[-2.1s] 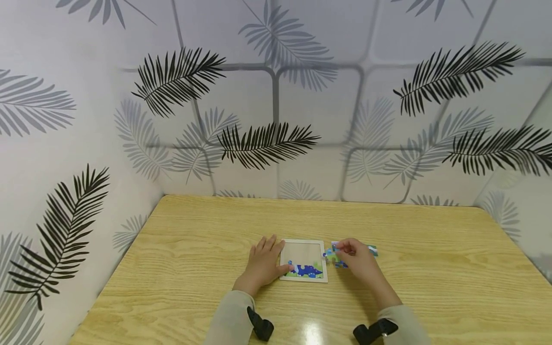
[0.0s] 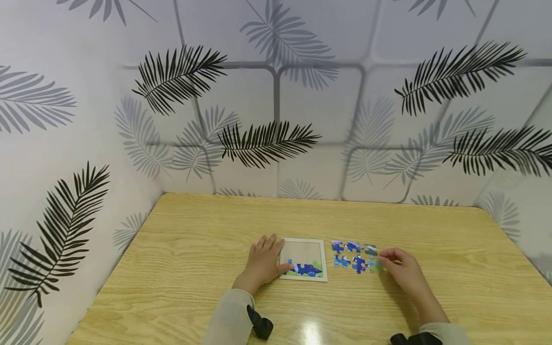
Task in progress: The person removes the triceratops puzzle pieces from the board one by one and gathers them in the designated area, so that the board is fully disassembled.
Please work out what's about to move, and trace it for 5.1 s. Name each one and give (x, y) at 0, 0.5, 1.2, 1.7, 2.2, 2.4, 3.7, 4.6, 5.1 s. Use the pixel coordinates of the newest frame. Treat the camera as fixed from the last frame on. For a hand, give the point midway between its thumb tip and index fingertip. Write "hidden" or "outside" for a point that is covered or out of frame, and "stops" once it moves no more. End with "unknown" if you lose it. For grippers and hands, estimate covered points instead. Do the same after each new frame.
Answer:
green and blue corner puzzle piece: (292, 269) (292, 269) (292, 269) (292, 267) (290, 268) (290, 267) (317, 264) (343, 280) (343, 280)
right hand: (372, 250) (343, 247) (294, 254) (290, 258) (290, 259) (291, 258) (317, 253) (342, 267) (343, 266)

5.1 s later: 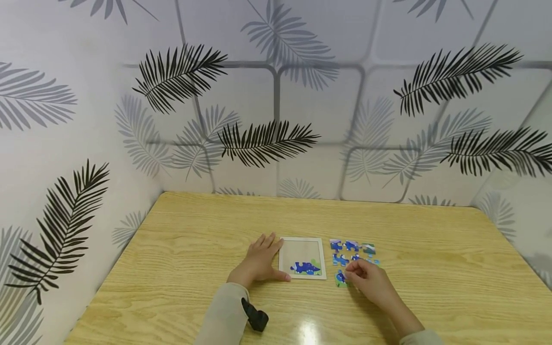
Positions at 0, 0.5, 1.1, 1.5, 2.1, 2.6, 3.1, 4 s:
dark blue puzzle piece: (301, 268) (301, 268) (301, 268) (301, 268) (301, 268) (302, 266) (303, 265) (348, 268)
right hand: (342, 265) (331, 256) (309, 253) (302, 257) (302, 260) (304, 259) (306, 256) (348, 258)

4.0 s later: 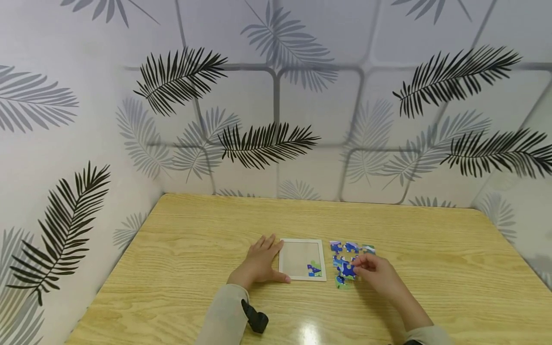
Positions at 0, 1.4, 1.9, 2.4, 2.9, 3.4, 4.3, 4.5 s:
dark blue puzzle piece: (348, 269) (361, 282) stops
right hand: (348, 260) (359, 266) (350, 261) (325, 258) (311, 257) (310, 260) (310, 257) (311, 255)

